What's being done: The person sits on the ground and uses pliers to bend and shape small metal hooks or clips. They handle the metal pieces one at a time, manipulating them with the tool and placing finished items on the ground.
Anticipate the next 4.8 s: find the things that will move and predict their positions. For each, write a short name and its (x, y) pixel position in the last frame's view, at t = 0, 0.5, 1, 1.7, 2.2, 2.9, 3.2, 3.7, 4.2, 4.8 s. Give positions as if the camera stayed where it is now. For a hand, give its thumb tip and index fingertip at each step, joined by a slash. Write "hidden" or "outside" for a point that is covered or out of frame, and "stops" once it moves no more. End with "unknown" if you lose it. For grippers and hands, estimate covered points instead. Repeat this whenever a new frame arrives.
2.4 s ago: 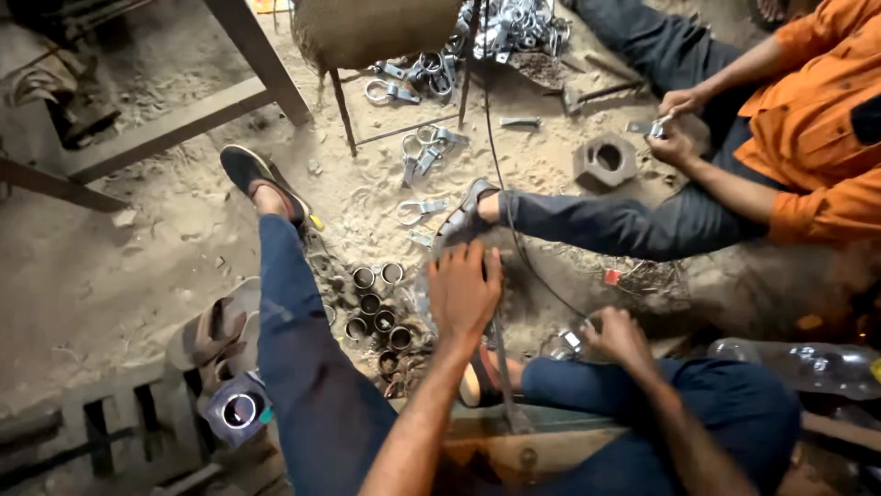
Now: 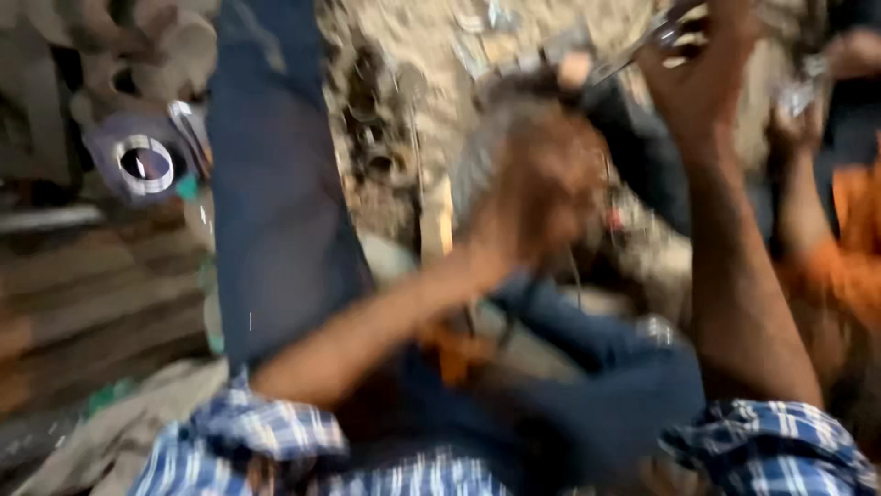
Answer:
silver ring clamp with bolt: (680, 33) (826, 452) outside outside (699, 483) outside (642, 450) (523, 373) (468, 395) (478, 369)
left hand: (581, 168)/(580, 140) (527, 225)/(538, 221) (514, 298)/(527, 289) (478, 291)/(497, 287) (477, 303)/(496, 292) (470, 293)/(490, 289) (464, 306)/(478, 301) (499, 368)/(504, 359) (522, 379)/(520, 372) (505, 354)/(512, 372)
right hand: (655, 41)/(697, 1) (827, 448)/(875, 426) outside outside/(704, 495) (679, 481)/(685, 463) (725, 485)/(720, 484) (658, 453)/(641, 462) (582, 405)/(555, 388) outside unknown

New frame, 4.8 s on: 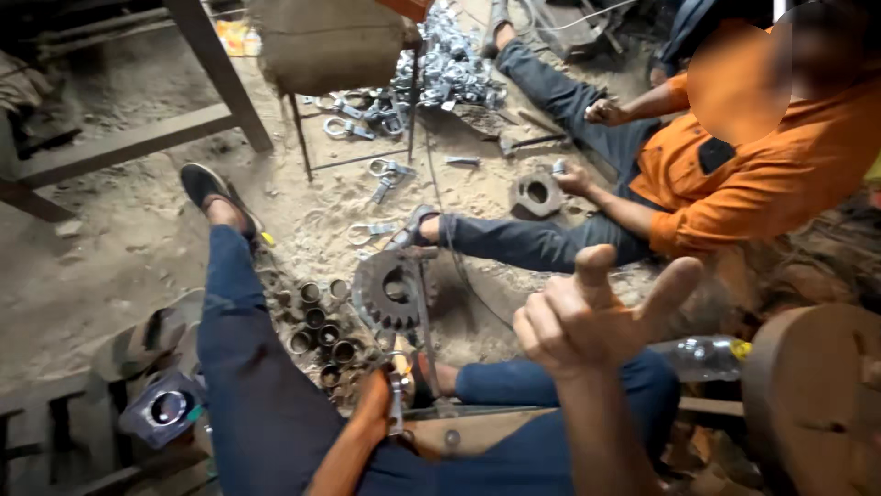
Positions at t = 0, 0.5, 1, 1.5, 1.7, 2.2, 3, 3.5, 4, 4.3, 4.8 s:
silver ring clamp with bolt: (398, 391) (418, 392) (406, 390) (407, 381) (418, 374) (409, 384) (397, 377) (347, 370) (395, 381) (403, 377) (397, 381)
small steel wrench: hidden hidden hidden hidden hidden hidden hidden hidden (443, 429) (443, 427) (483, 404)
left hand: (400, 366)/(411, 374) (410, 366)/(423, 377) (415, 368)/(419, 373) (409, 362)/(407, 358) (411, 364)/(409, 360) (421, 379)/(413, 366) (402, 367)/(411, 376) (367, 365)/(370, 375) (408, 377)/(408, 368) (416, 373)/(408, 365) (406, 370)/(412, 375)
right hand: (690, 274)/(579, 236) (748, 302)/(620, 266) (719, 303)/(596, 294) (643, 277)/(630, 212) (577, 254)/(575, 235) (477, 394)/(474, 375) (478, 295)/(442, 309) (549, 321)/(613, 295) (465, 415)/(462, 402) (449, 445)/(441, 408) (451, 462)/(423, 428)

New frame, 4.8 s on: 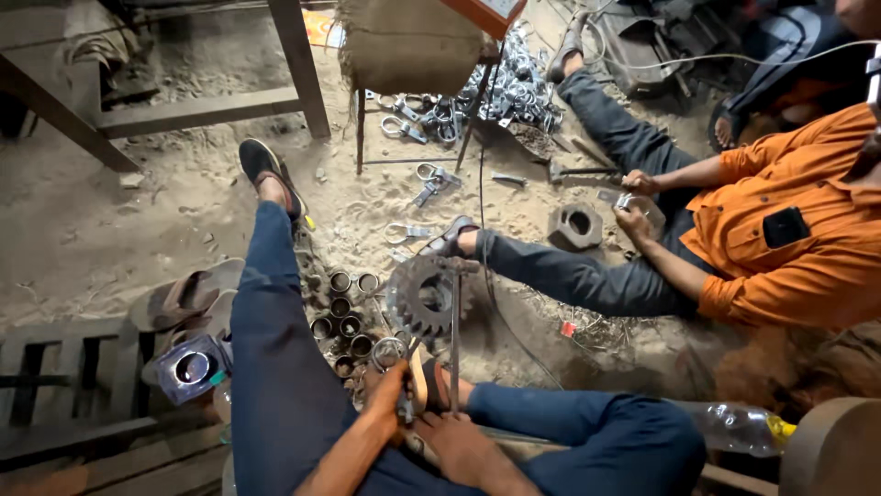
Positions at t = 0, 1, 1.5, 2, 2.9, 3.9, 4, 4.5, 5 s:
silver ring clamp with bolt: (394, 369) (400, 353) (404, 355) (402, 352) (400, 355) (390, 376) (395, 383) (391, 391) (404, 394)
small steel wrench: (478, 407) (562, 377) (488, 399) (434, 388) (425, 405) (427, 398) (429, 402) (431, 404) (440, 397)
left hand: (405, 360)/(410, 365) (388, 337)/(400, 346) (390, 338)/(406, 352) (387, 334)/(404, 345) (391, 329)/(407, 349) (375, 336)/(401, 377) (383, 339)/(415, 370) (383, 347)/(401, 391) (395, 348)/(427, 356)
right hand: (437, 459)/(415, 420) (570, 355)/(561, 364) (495, 400)/(489, 379) (439, 407)/(435, 371) (422, 413)/(414, 378) (439, 409)/(411, 385) (441, 415)/(416, 389) (446, 416)/(411, 393) (461, 401)/(428, 384)

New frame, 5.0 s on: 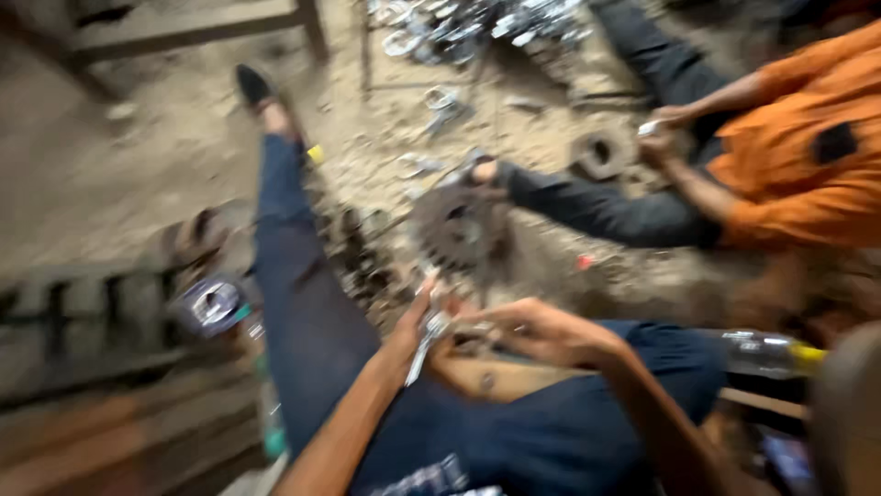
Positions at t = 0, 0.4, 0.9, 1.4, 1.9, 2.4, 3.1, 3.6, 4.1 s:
silver ring clamp with bolt: (431, 328) (410, 288) (398, 298) (404, 310) (408, 306) (383, 291) (386, 291) (390, 293) (423, 327)
small steel wrench: (475, 331) (462, 329) (433, 349) (429, 344) (454, 332) (413, 346) (410, 331) (412, 328) (459, 341)
left hand: (422, 283)/(453, 291) (397, 276)/(422, 278) (367, 289)/(397, 285) (381, 272)/(413, 304) (388, 271)/(421, 308) (355, 272)/(390, 275) (373, 281)/(390, 278) (361, 262)/(398, 281) (421, 278)/(434, 320)
right hand: (496, 335)/(463, 317) (475, 343)/(466, 308) (431, 357)/(424, 321) (437, 369)/(428, 325) (476, 343)/(451, 312) (420, 348)/(412, 313) (418, 344)/(409, 307) (416, 349)/(409, 309) (488, 355)/(444, 325)

